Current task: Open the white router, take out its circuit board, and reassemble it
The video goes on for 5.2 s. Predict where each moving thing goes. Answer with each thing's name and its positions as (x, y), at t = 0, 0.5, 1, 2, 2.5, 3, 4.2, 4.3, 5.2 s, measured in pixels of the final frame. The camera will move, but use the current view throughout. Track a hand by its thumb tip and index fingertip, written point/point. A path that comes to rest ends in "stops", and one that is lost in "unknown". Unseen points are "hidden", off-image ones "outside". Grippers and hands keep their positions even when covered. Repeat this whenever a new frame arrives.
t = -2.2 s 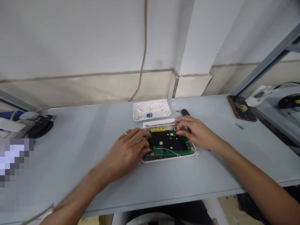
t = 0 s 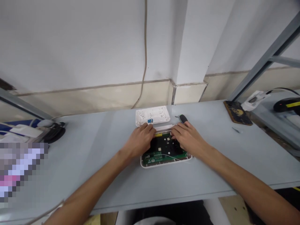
left hand: (152, 134)/(153, 135) (154, 160)/(160, 136) (154, 161)/(158, 141) (153, 158)/(161, 139) (153, 156)/(160, 140) (155, 153)/(159, 136) (153, 156)/(153, 139) (153, 156)/(152, 140) (150, 158)/(153, 149)
right hand: (177, 133)/(174, 136) (179, 156)/(168, 132) (179, 157)/(163, 130) (188, 144)/(187, 144) (190, 155)/(186, 150) (183, 141)/(179, 139) (175, 139)/(174, 139) stops

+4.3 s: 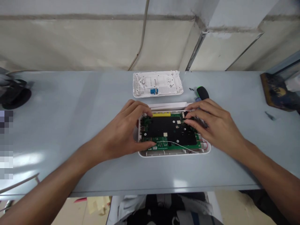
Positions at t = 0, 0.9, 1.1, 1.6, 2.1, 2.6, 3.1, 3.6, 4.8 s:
left hand: (153, 140)/(154, 119) (149, 142)/(153, 131) (153, 146)/(160, 119) (157, 148)/(168, 118) (157, 147)/(166, 118) (156, 146)/(168, 116) (158, 143)/(165, 116) (152, 142)/(168, 115) (155, 144)/(163, 115)
right hand: (187, 120)/(185, 120) (186, 121)/(185, 120) (186, 124)/(185, 119) (191, 146)/(181, 123) (193, 144)/(182, 123) (191, 142)/(181, 119) (185, 140)/(177, 120) (192, 136)/(178, 119) (162, 86)/(159, 85)

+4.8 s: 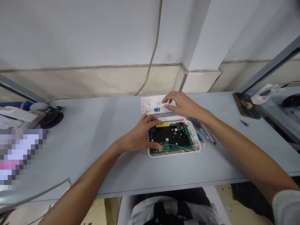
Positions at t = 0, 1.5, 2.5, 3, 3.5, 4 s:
white vented router cover: (157, 104) (159, 104) (159, 104) (156, 107) (150, 111) (139, 118)
blue fiber connector with thin white cable: (200, 138) hidden (200, 114) (201, 114) (201, 117) (186, 120)
left hand: (163, 147)/(167, 125) (164, 136)/(163, 142) (166, 131)/(165, 134) (145, 117)/(148, 114) (143, 117)/(142, 106) (131, 113)/(128, 109)
right hand: (164, 105)/(162, 105) (167, 156)/(164, 157) (189, 113)/(183, 103) (195, 113)/(183, 103) (193, 116)/(183, 109) (179, 125)/(182, 116)

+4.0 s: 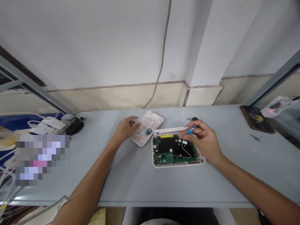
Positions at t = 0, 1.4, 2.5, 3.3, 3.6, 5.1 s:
white vented router cover: (147, 128) (160, 126) (163, 130) stops
blue fiber connector with thin white cable: (191, 131) (197, 132) (180, 132) (179, 130) (178, 129) (178, 127)
left hand: (140, 123)/(138, 119) (154, 128)/(152, 116) (160, 131)/(157, 120) (165, 138)/(162, 121) (164, 137)/(161, 120) (165, 139)/(163, 124)
right hand: (182, 135)/(185, 126) (186, 131)/(183, 129) (182, 133)/(182, 135) (180, 131)/(182, 134) (181, 129)/(180, 133) (182, 128)/(177, 131)

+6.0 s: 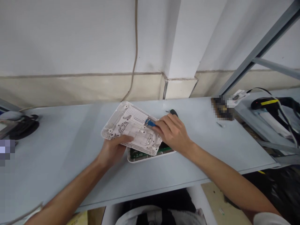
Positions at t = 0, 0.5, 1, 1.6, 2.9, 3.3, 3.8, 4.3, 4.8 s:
white vented router cover: (133, 128) (129, 121) (144, 131) (162, 142) (152, 141) (151, 146) (148, 144) (149, 141) (137, 128)
blue fiber connector with thin white cable: (153, 124) (147, 119) hidden hidden hidden hidden hidden hidden hidden
left hand: (135, 137)/(134, 119) (127, 124)/(123, 112) unknown
right hand: (154, 127)/(156, 129) (157, 127)/(158, 123) (170, 132)/(153, 119) (168, 133)/(158, 123) (166, 159)/(151, 123) (165, 161)/(148, 127) (160, 160)/(147, 130) (160, 155)/(148, 127) (159, 129)/(160, 113)

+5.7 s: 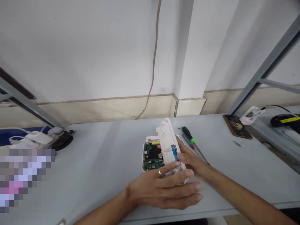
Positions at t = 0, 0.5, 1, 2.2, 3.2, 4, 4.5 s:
white vented router cover: (171, 151) (181, 139) (171, 147) (170, 155) (168, 147) (164, 137) (165, 132)
white router housing shell: (157, 156) (157, 156) (157, 156) (172, 170) (168, 161) (164, 144) (166, 149)
blue fiber connector with thin white cable: (176, 156) (189, 150) hidden hidden hidden hidden hidden
left hand: (181, 200)/(193, 202) (164, 163)/(171, 147) (148, 143)/(152, 141) (157, 179)/(162, 142) (155, 163)/(164, 145) (152, 149)/(150, 137) (146, 150)/(148, 144)
right hand: (179, 155)/(167, 135) (189, 152)/(175, 127) (181, 168)/(167, 140) (183, 172)/(169, 141) (178, 166)/(170, 143) (178, 147)/(177, 135) (194, 126)/(177, 130)

